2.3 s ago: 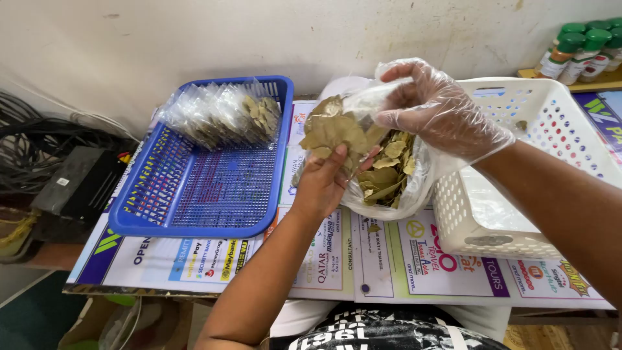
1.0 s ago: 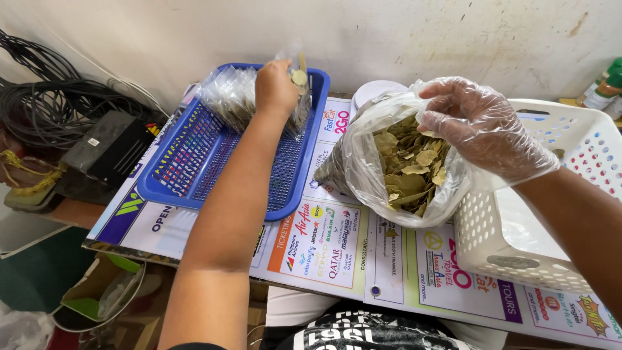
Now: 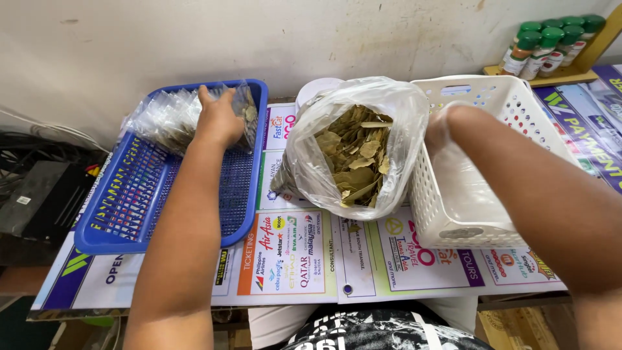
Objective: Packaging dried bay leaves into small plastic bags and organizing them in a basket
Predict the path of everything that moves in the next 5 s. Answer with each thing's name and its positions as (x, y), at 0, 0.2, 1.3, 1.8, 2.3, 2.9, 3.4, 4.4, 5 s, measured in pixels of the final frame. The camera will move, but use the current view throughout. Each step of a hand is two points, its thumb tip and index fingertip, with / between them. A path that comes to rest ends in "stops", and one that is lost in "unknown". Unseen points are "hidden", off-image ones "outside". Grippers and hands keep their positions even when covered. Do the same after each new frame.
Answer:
small clear plastic bag for bay leaves: (244, 117) (227, 119) stops
small clear plastic bag for bay leaves: hidden hidden (476, 108) (340, 126) (353, 147) (355, 149) (355, 148) (341, 148) (322, 138)
left hand: (241, 124)/(233, 97) (250, 111)/(235, 92) (321, 139)/(326, 124) (299, 149)/(304, 104) (336, 159)/(353, 146) (346, 157)/(343, 161) (351, 157)/(348, 163) (360, 170)/(329, 117) (341, 152)/(287, 109)
right hand: (441, 131)/(439, 125) (444, 130)/(443, 127) (460, 67)/(480, 73) (356, 112)/(362, 125) (362, 95)/(362, 102) (350, 115)/(350, 104) (361, 119)/(363, 126) (353, 119)/(344, 129) (361, 181)/(356, 160)

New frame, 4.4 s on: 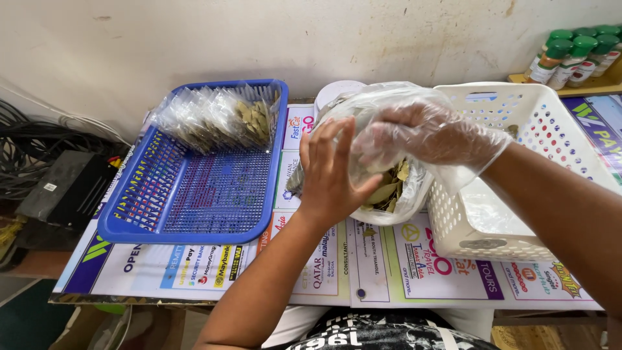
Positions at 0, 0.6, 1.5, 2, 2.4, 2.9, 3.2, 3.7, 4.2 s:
small clear plastic bag for bay leaves: (362, 151) (342, 139) (347, 137) (355, 144) (357, 144) (358, 140) (358, 139) (338, 132) (342, 133)
bunch of dried bay leaves: hidden (375, 158) (387, 98) (377, 97) (370, 119) (373, 121) (366, 127) (338, 130) (342, 131)
left hand: (379, 173)/(352, 119) (361, 155)/(310, 110) (360, 161)/(316, 110) (369, 169)/(337, 115) (367, 173)/(340, 116) (369, 174)/(341, 117) (370, 172)/(343, 117) (354, 153)/(307, 109) (358, 154)/(313, 111)
right hand: (376, 122)/(365, 132) (378, 184)/(374, 163) (399, 98)/(399, 94) (388, 104)/(390, 99) (372, 126)/(373, 114) (385, 112)/(381, 106) (383, 111)/(378, 107) (388, 157)/(384, 147) (394, 173)/(400, 170)

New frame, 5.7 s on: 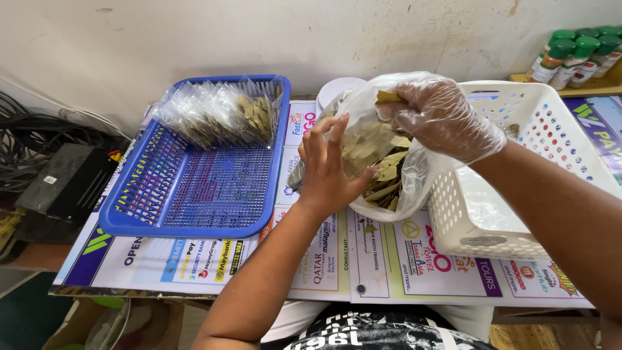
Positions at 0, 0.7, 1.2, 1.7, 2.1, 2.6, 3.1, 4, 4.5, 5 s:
small clear plastic bag for bay leaves: (363, 139) (364, 135) (362, 132) (368, 134) (347, 125) (341, 122) (343, 129) (351, 131) (356, 131) (356, 132)
few dried bay leaves: (386, 109) (371, 133) hidden hidden hidden hidden hidden hidden hidden hidden
dried bay leaf: hidden hidden hidden hidden hidden hidden (402, 100) (401, 91) (404, 88) (400, 95)
left hand: (373, 170)/(346, 116) (380, 173)/(315, 103) (346, 137)/(345, 131) (349, 141)/(355, 128) (329, 134)/(330, 121) (325, 128)/(325, 115) (319, 131)/(324, 130) (330, 134)/(335, 119) (337, 139)/(340, 125) (333, 135)/(339, 122)
right hand: (382, 107)/(374, 101) (396, 121)/(384, 118) (384, 125)/(375, 116) (382, 120)/(379, 119) (394, 86)/(388, 89) (376, 163)/(375, 154) (407, 95)/(400, 93) (408, 84)/(407, 86) (410, 82)/(410, 84) (408, 89)/(404, 90)

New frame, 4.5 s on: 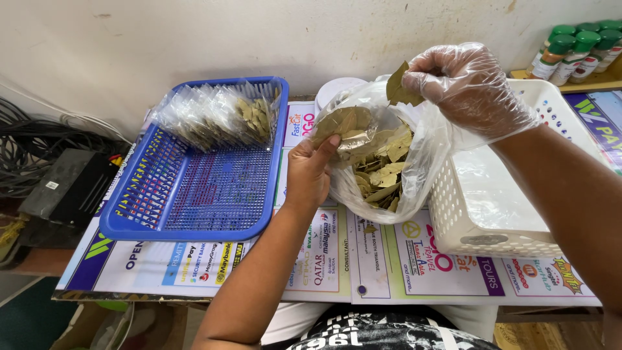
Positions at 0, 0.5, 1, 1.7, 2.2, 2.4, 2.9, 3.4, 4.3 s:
small clear plastic bag for bay leaves: (354, 132) (354, 133) (358, 138) (351, 136) (352, 143) (351, 138) (353, 143) (351, 141) (338, 133)
dried bay leaf: (401, 87) (398, 95) (393, 116) (391, 94) hidden hidden hidden hidden hidden
left hand: (335, 140)/(337, 126) (331, 137)/(337, 124) (337, 134)/(344, 125) (326, 135)/(332, 121) (355, 153)/(354, 129) (359, 154)/(354, 133) (357, 146)/(361, 140) (341, 140)/(347, 129) (343, 146)/(336, 116)
right hand: (407, 81)/(407, 84) (405, 89)/(401, 89) (387, 115)/(385, 109) (396, 83)/(390, 90) (368, 134)/(364, 131) (370, 140)/(373, 135) (373, 149)/(376, 143) (372, 136)/(372, 129) (380, 130)/(369, 104)

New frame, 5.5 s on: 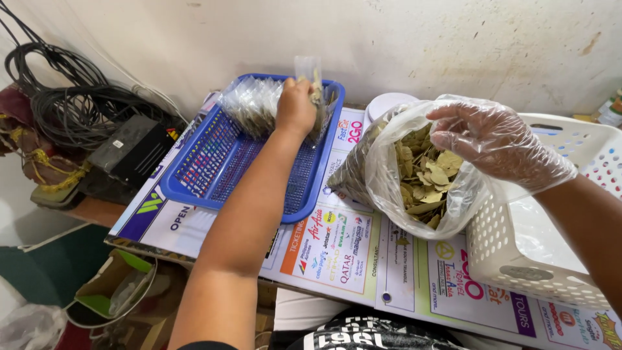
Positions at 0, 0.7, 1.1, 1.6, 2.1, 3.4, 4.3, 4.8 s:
small clear plastic bag for bay leaves: (310, 89) (311, 110) stops
small clear plastic bag for bay leaves: hidden hidden hidden hidden hidden hidden (492, 135) (432, 155)
left hand: (303, 100)/(312, 94) (304, 111)/(311, 117) (283, 117)/(262, 106) (285, 105)/(292, 105) (283, 89)/(272, 75) (269, 112)/(260, 94) (416, 117)/(391, 81) (418, 170)/(421, 150)
right hand: (436, 139)/(426, 118) (433, 143)/(425, 128) (432, 144)/(424, 130) (433, 144)/(425, 131) (433, 143)/(426, 130) (502, 192)/(509, 175) (491, 102)/(499, 80) (451, 148)/(448, 105)

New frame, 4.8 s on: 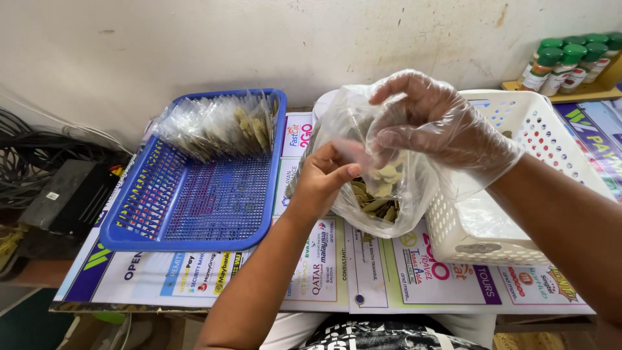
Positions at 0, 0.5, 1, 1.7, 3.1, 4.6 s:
small clear plastic bag for bay leaves: (369, 151) (364, 162) (361, 168) (364, 187) (360, 164) (348, 149)
left hand: (361, 166)/(362, 146) (329, 153)/(329, 151) (347, 163)/(340, 169) (338, 164)/(343, 178) (390, 201)/(347, 138) (356, 182)/(323, 126)
right hand: (381, 143)/(370, 101) (404, 148)/(374, 113) (369, 167)/(352, 137) (366, 170)/(359, 169) (370, 151)/(351, 143) (398, 116)/(392, 113)

